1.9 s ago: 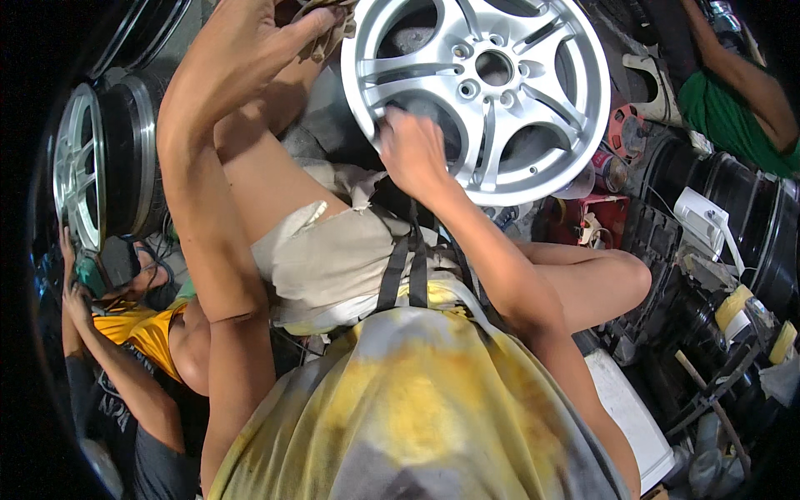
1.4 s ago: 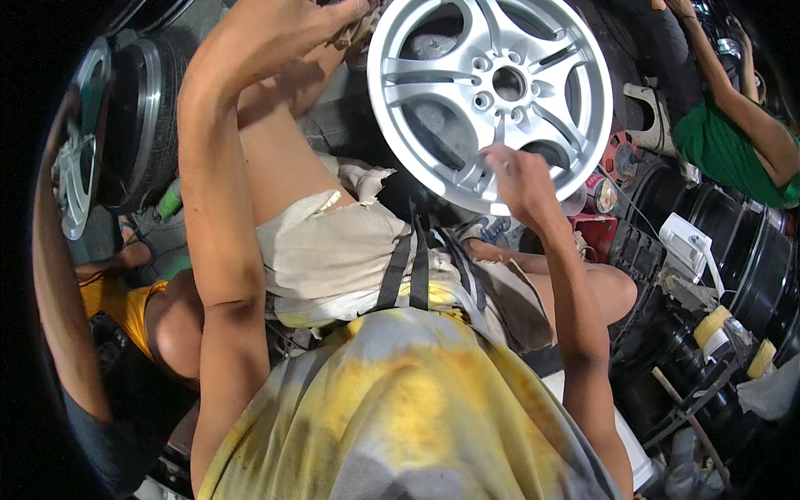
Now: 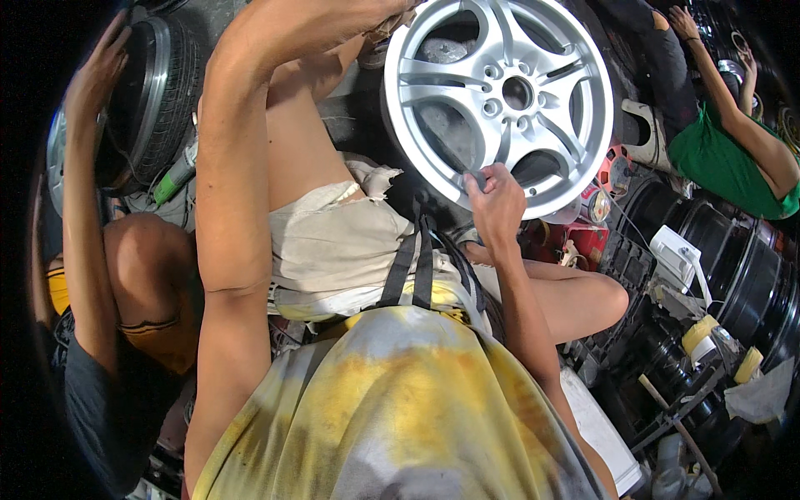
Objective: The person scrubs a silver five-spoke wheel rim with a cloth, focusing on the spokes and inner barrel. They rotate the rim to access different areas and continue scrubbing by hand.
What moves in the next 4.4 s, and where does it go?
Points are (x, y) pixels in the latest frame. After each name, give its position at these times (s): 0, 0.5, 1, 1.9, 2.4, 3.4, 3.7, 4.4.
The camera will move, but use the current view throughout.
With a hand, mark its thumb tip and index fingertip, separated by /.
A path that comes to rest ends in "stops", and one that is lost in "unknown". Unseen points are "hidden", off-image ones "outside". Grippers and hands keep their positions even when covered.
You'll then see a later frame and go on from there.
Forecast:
crumpled beige cloth: (390, 24) (399, 27) (396, 17) (404, 19) (435, 12) (427, 131) (434, 132) (443, 124)
small gray sandpaper piece: (476, 181) (461, 107) (456, 105) (484, 175) (521, 64) (481, 43) (442, 71) (465, 82)
left hand: outside outside outside outside (400, 32)/(411, 23) (498, 209)/(497, 194) (491, 218)/(496, 201) (495, 208)/(500, 191)
right hand: (473, 176)/(484, 176) (464, 118)/(477, 116) (452, 115)/(470, 110) (471, 171)/(492, 183) (516, 67)/(514, 56) (500, 53)/(485, 44) (454, 72)/(446, 64) (472, 97)/(457, 73)

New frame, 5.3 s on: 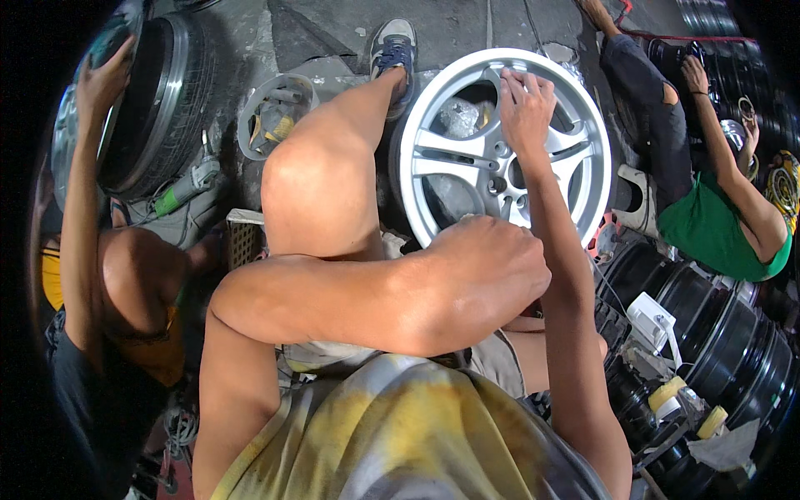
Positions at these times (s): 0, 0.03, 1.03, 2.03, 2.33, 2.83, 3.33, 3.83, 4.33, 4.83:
crumpled beige cloth: hidden hidden (469, 209) hidden hidden (458, 250) (458, 240) (465, 249) (466, 257) (460, 250)
small gray sandpaper piece: (512, 77) (514, 81) (521, 79) (533, 142) (513, 141) (512, 105) (522, 125) (420, 160) (470, 167) (493, 156)
left hand: (498, 292)/(499, 280) (494, 288)/(500, 274) (498, 278)/(508, 263) (489, 282)/(515, 256) (480, 279)/(507, 257) (477, 312)/(479, 305) (476, 305)/(481, 301) (491, 309)/(488, 303) (490, 316)/(486, 315) (493, 310)/(491, 301)
right hand: (507, 93)/(506, 77) (505, 97)/(505, 81) (526, 100)/(515, 84) (535, 147)/(530, 143) (519, 143)/(517, 138) (507, 97)/(504, 102) (518, 123)/(514, 123) (432, 167)/(429, 161) (476, 170)/(473, 165) (483, 163)/(493, 155)

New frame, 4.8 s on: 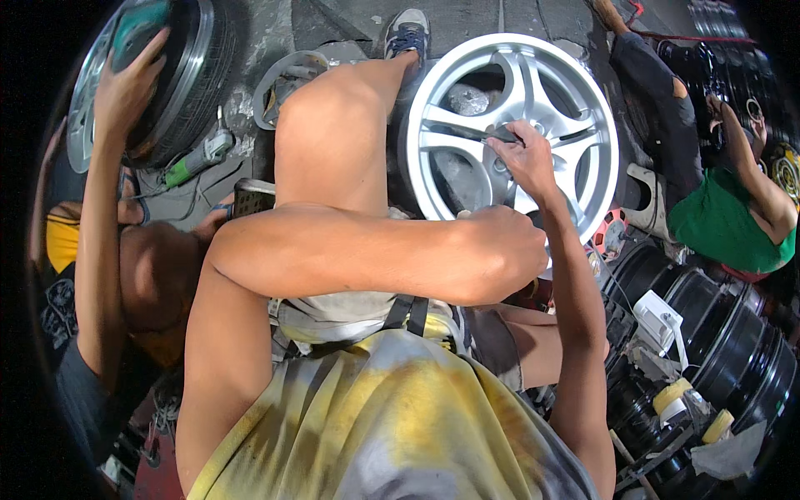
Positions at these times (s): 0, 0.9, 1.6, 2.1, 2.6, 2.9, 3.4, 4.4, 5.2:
silver five-spoke wheel rim: (518, 147) (518, 147) (518, 147) (512, 144) (527, 170) (523, 165) stops
crumpled beige cloth: (465, 215) hidden (497, 101) (463, 103) (505, 185) (489, 150) (472, 114) hidden (482, 275)
small gray sandpaper piece: (502, 135) (440, 99) (562, 262) (549, 248) (562, 132) (522, 109) (529, 77) (473, 111) (474, 118)
left hand: (497, 279)/(495, 270) (486, 252)/(486, 250) (485, 104)/(479, 99) (463, 116)/(449, 110) (493, 194)/(495, 184) (481, 157)/(478, 141) (468, 144)/(471, 127) (484, 246)/(491, 239) (529, 312)/(527, 300)
right hand: (492, 141)/(503, 135) (451, 124)/(458, 114) (569, 254)/(563, 249) (566, 229)/(555, 232) (567, 141)/(566, 126) (527, 116)/(524, 105) (538, 97)/(531, 85) (479, 122)/(474, 118) (480, 133)/(474, 118)

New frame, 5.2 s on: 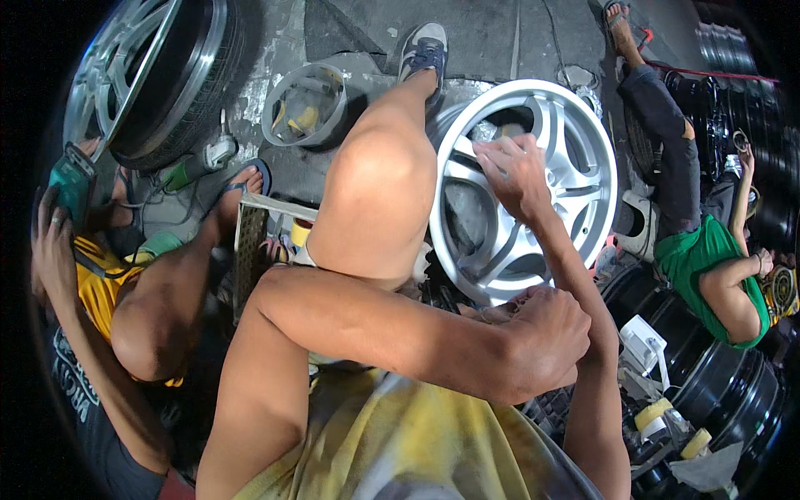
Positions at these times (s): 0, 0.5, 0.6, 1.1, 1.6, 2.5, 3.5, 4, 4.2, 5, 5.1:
crumpled beige cloth: (490, 312) (496, 306) (487, 308) (485, 300) (485, 301) (489, 294) (494, 296) (492, 286) (492, 293) (482, 298) (482, 300)
small gray sandpaper piece: (485, 150) (522, 165) (536, 149) (540, 126) (545, 143) (567, 166) (560, 124) (555, 172) (568, 175) (584, 180) (568, 169)
left hand: (531, 347)/(529, 336) (537, 345)/(532, 338) (529, 343)/(524, 337) (529, 338)/(524, 329) (535, 341)/(526, 333) (533, 325)/(528, 322) (527, 330)/(526, 326) (539, 319)/(539, 315) (536, 328)/(534, 322) (528, 337)/(525, 330) (530, 340)/(528, 331)
right hand: (489, 166)/(484, 150) (512, 174)/(512, 153) (525, 160)/(529, 142) (532, 129)/(535, 115) (543, 137)/(540, 135) (560, 160)/(564, 160) (551, 123)/(567, 131) (552, 170)/(565, 176) (556, 172)/(563, 167) (573, 176)/(576, 166) (563, 174)/(570, 161)

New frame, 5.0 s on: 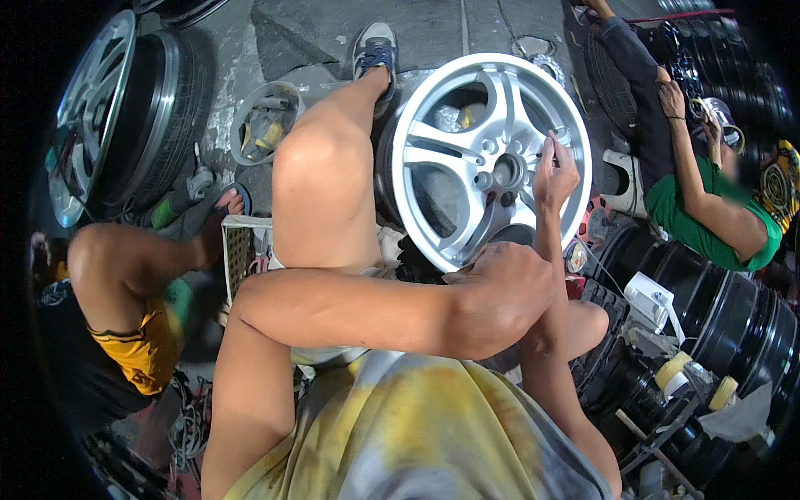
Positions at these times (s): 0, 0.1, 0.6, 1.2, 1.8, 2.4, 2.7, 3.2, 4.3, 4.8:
crumpled beige cloth: (459, 274) (457, 275) hidden hidden (467, 281) (472, 278) (476, 275) (475, 276) hidden hidden
small gray sandpaper piece: (552, 145) (534, 137) (514, 115) (545, 136) (569, 154) (554, 156) (534, 165) (568, 154) (525, 157) (549, 162)
left hand: (513, 307)/(509, 299) (514, 308)/(511, 300) (506, 289)/(508, 277) (502, 289)/(504, 285) (494, 306)/(496, 304) (503, 303)/(503, 302) (505, 303)/(505, 300) (504, 302)/(506, 299) (500, 288)/(506, 281) (491, 281)/(504, 271)
right hand: (541, 143)/(542, 132) (531, 143)/(535, 129) (515, 123)/(517, 111) (546, 142)/(546, 133) (560, 154)/(558, 152) (551, 160)/(553, 152) (552, 172)/(545, 159) (564, 164)/(561, 157) (518, 154)/(522, 158) (547, 158)/(545, 155)

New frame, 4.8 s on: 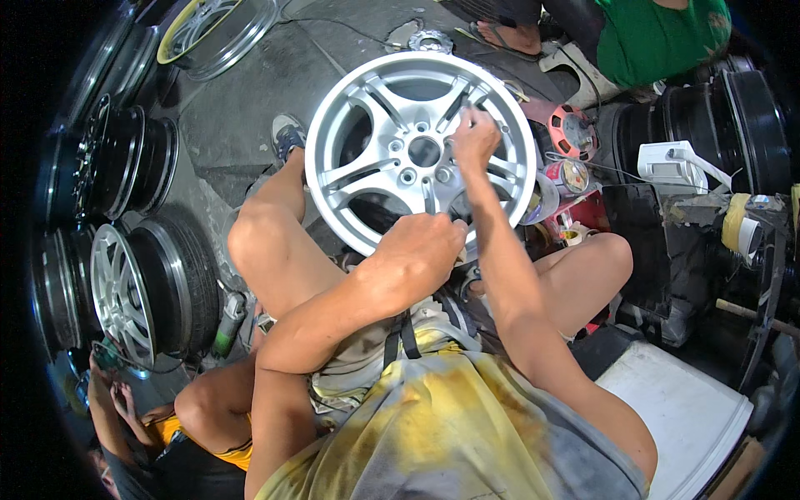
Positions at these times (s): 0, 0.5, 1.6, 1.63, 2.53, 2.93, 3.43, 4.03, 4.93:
small gray sandpaper piece: (468, 115) (462, 94) (376, 175) (375, 176) (379, 155) (369, 156) (364, 157) (346, 169) (400, 171)
left hand: (440, 256)/(447, 240) (440, 261)/(446, 242) (445, 278)/(444, 277) (445, 280)/(444, 278) (460, 270)/(446, 266) (454, 271)/(449, 267) (452, 261)/(444, 249) (453, 266)/(450, 255) (400, 263)/(404, 260)
right hand: (461, 113)/(462, 112) (457, 93)/(462, 94) (371, 178)/(374, 175) (369, 179)/(373, 177) (379, 164)/(376, 146) (377, 164)/(373, 152) (371, 167)/(369, 153) (358, 171)/(357, 157) (397, 173)/(394, 166)

